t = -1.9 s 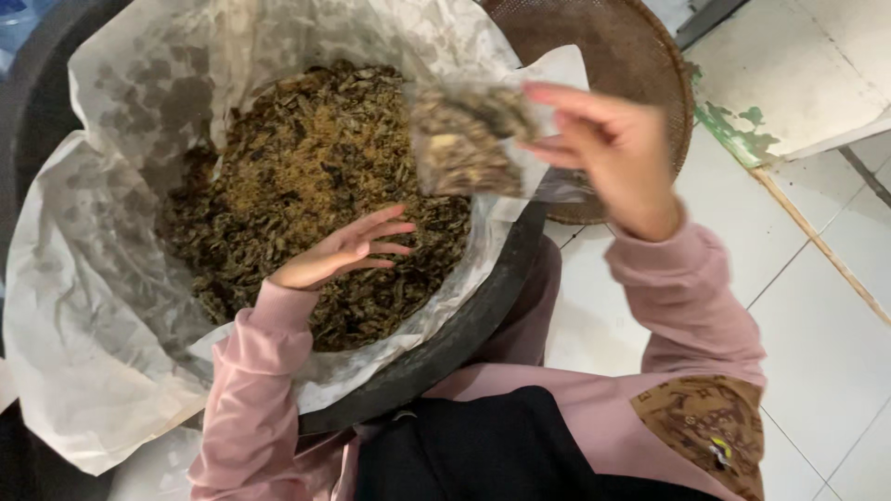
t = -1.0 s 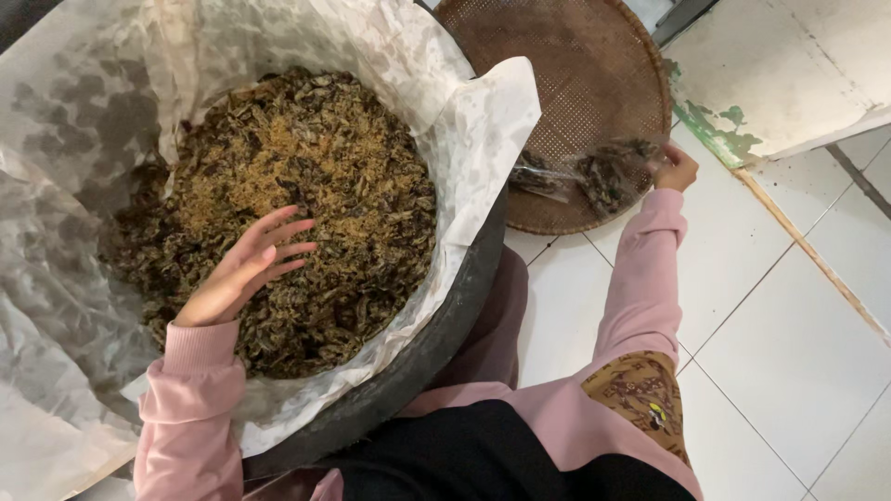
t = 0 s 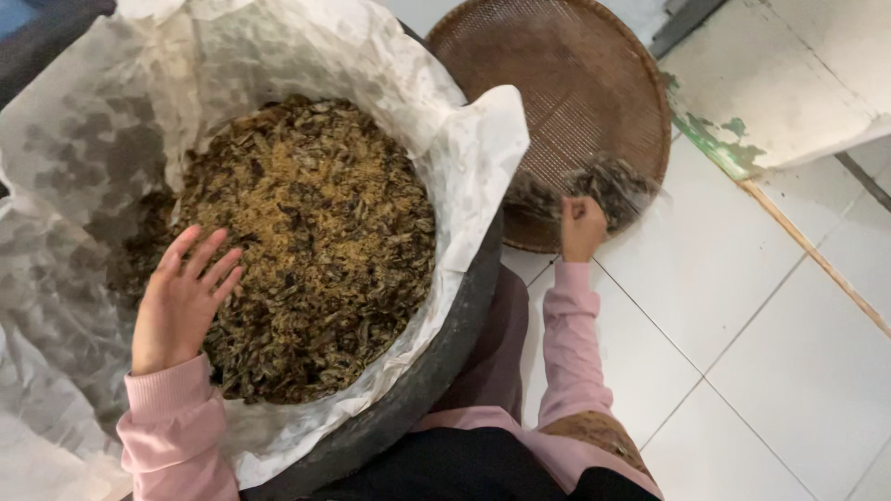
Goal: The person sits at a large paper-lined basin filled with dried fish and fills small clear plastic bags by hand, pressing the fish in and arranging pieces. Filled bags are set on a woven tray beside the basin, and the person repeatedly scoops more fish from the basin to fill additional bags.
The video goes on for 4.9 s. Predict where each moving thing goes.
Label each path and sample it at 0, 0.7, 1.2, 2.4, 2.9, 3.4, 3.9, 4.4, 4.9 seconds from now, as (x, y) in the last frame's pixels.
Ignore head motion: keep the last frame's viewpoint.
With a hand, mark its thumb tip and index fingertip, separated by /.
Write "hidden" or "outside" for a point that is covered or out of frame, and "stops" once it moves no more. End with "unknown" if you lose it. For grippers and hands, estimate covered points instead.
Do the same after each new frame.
clear plastic bag with small white label: hidden hidden hidden outside outside (43, 238) (167, 264) (150, 292) (168, 295)
left hand: (170, 257)/(196, 227) outside outside outside outside (8, 302)/(23, 276) (97, 272)/(59, 246) (123, 271)/(133, 273) (130, 270)/(140, 267)
right hand: (564, 195)/(570, 203) (573, 226)/(584, 238) (82, 335)/(109, 326) (136, 338)/(147, 326) (100, 291)/(28, 262) (130, 245)/(125, 215) (172, 248)/(170, 242) (154, 272)/(157, 268) (170, 240)/(174, 242)

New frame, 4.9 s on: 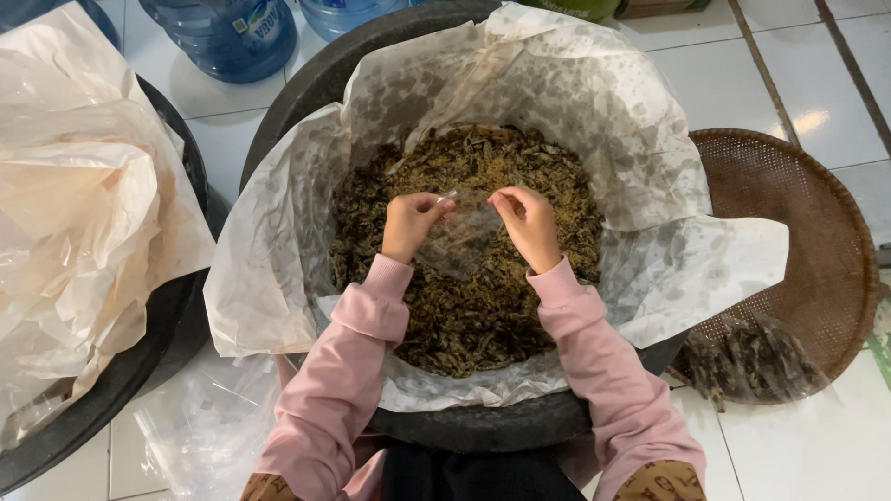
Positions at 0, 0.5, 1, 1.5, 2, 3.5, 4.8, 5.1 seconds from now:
clear plastic bag with small white label: (459, 234) (446, 249) (432, 241) (407, 193) (415, 207) (460, 216) (383, 188) (387, 187)
left hand: (450, 203)/(450, 204) (450, 223)/(451, 215) (450, 241)/(448, 189) (353, 185)/(346, 151) (373, 192)/(366, 175) (460, 195)/(429, 166) (329, 180)/(348, 185) (334, 182)/(353, 186)
right hand: (496, 200)/(491, 201) (474, 250)/(457, 240) (437, 264)/(422, 241) (446, 232)/(442, 194) (430, 256)/(425, 215) (451, 239)/(445, 203) (503, 307)/(497, 305) (534, 288)/(533, 286)

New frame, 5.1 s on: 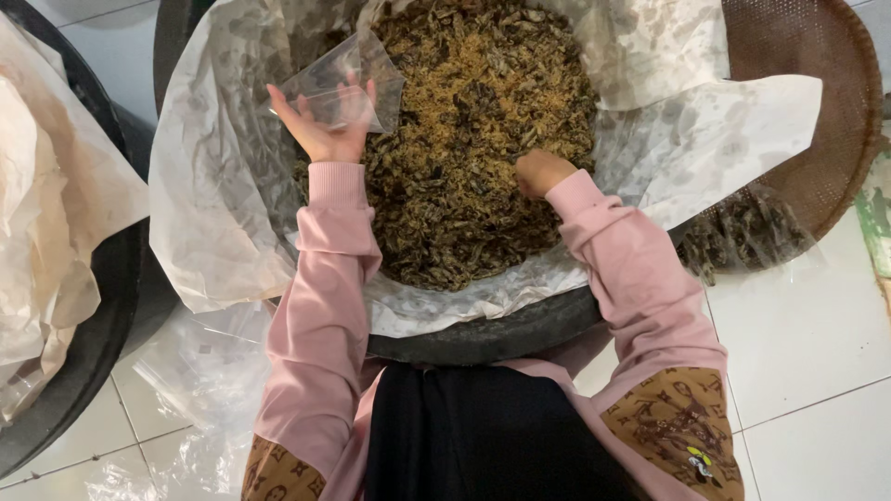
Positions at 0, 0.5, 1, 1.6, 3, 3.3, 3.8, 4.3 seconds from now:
clear plastic bag with small white label: (343, 88) (354, 92) (373, 101) (398, 111) (406, 75) (372, 48) (371, 64) (370, 65)
small piece of dried fish: hidden hidden hidden hidden hidden (495, 44) (430, 55) (432, 63)
left hand: (271, 90)/(299, 92) (279, 78)/(307, 81) (294, 77)/(316, 84) (331, 76)/(370, 77) (316, 49)/(352, 46) (264, 50)/(309, 30) (264, 46)/(296, 29) (266, 45)/(277, 28)
right hand: (530, 192)/(529, 190) (524, 152)/(518, 145) (452, 154)/(443, 136) (448, 133)/(427, 111) (478, 204)/(477, 204) (515, 71)/(514, 59) (437, 69)/(452, 53) (439, 80)/(447, 64)

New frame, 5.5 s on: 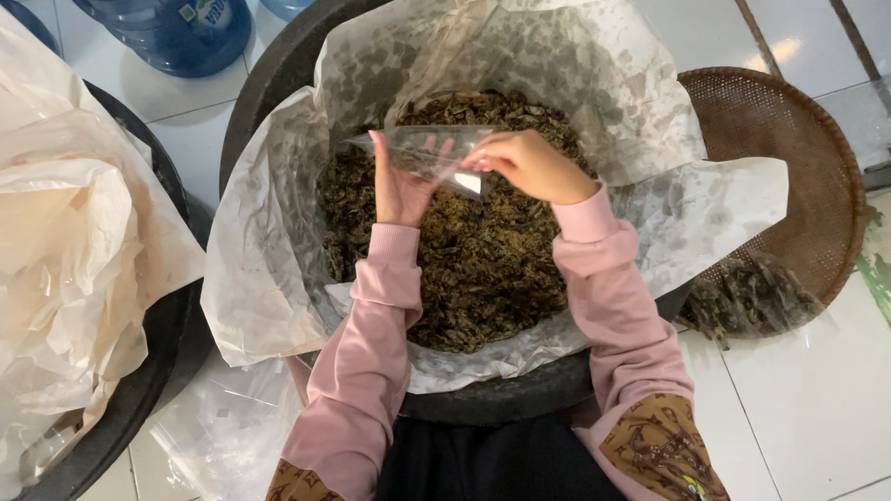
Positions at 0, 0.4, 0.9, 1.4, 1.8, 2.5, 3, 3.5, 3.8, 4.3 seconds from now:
clear plastic bag with small white label: (432, 153) (399, 136) (382, 135) (380, 137) (384, 138) (430, 157) (419, 153) (372, 133) (375, 131) (397, 136)
left hand: (367, 140)/(404, 126) (325, 145)/(361, 133) (313, 150)/(350, 143) (312, 150)/(342, 152) (309, 148)/(340, 140) (383, 136)/(392, 130) (359, 137)/(385, 132) (299, 154)/(338, 138) (299, 150)/(339, 134) (320, 138)/(348, 120)
right hand: (477, 168)/(465, 164) (523, 159)/(516, 155) (480, 168)/(463, 156) (477, 180)/(477, 169) (484, 116)/(491, 105) (470, 167)/(466, 160) (469, 166)/(446, 160) (461, 291)/(437, 264) (445, 274)/(432, 253) (508, 117)/(508, 107)

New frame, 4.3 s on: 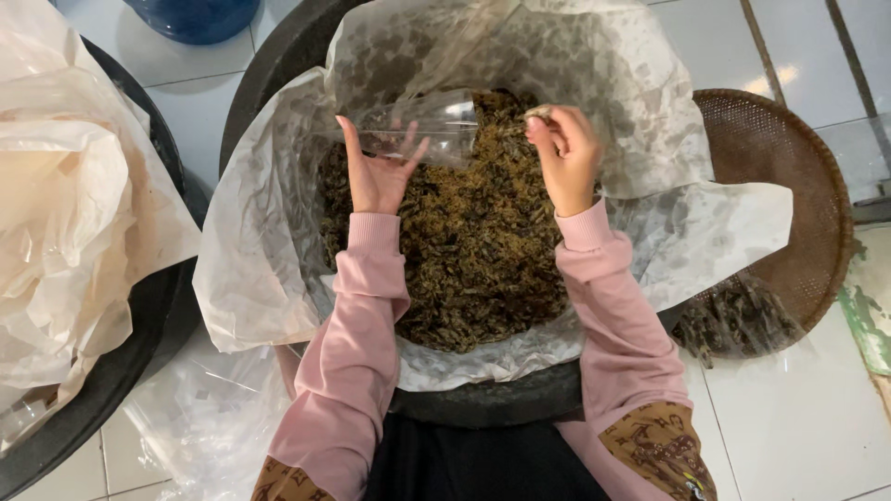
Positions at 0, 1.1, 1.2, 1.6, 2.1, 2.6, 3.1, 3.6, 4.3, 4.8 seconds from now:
clear plastic bag with small white label: (415, 129) (444, 160) (443, 161) (390, 119) (359, 116) (362, 115) (423, 136) (432, 137) (345, 125) (296, 125)
left hand: (337, 124)/(365, 107) (405, 129)/(407, 136) (404, 130)/(409, 135) (311, 127)/(334, 115) (278, 132)/(311, 111) (282, 132)/(310, 118) (351, 124)/(356, 113) (371, 129)/(413, 122) (279, 131)/(346, 101) (233, 128)/(298, 83)
right hand: (533, 122)/(535, 111) (485, 176)/(485, 154) (487, 180)/(477, 147) (494, 152)/(489, 144) (436, 257)/(419, 255) (447, 232)/(435, 227) (497, 147)/(504, 134) (483, 169)/(471, 147) (456, 237)/(449, 228) (406, 163)/(401, 160)

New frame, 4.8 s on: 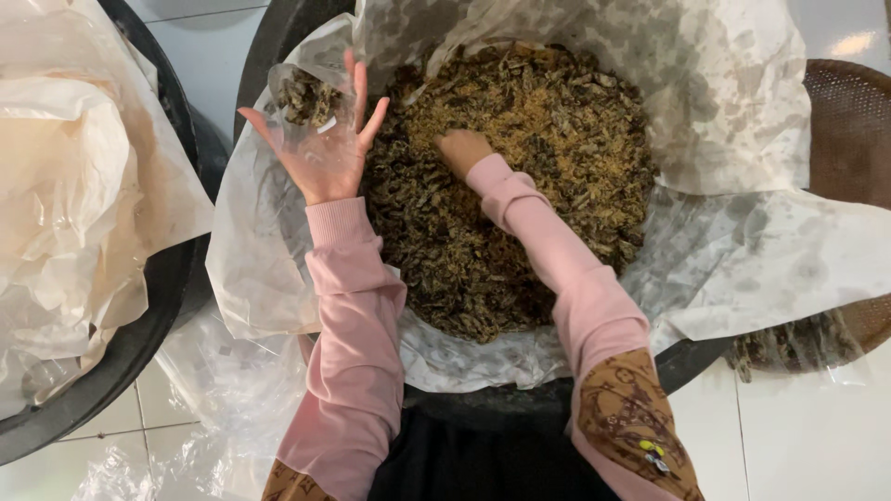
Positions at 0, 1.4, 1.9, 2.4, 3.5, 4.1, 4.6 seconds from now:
clear plastic bag with small white label: (313, 109) (311, 103) (333, 105) (365, 111) (376, 125) (338, 125) (345, 118)
dark clump of dried fish: hidden (382, 147) (386, 163) (456, 147) hidden hidden hidden
left hand: (237, 115)/(317, 54) (222, 111)/(303, 56) (222, 111)/(313, 64) (264, 114)/(347, 69) (282, 107)/(363, 75) (229, 95)/(326, 56) (238, 88)/(330, 55)
right hand: (441, 144)/(435, 140) (358, 152)/(363, 116) (363, 165)/(364, 130) (463, 175)/(475, 127) (492, 140)/(478, 131) (367, 213)/(345, 193) (355, 212)/(324, 200)

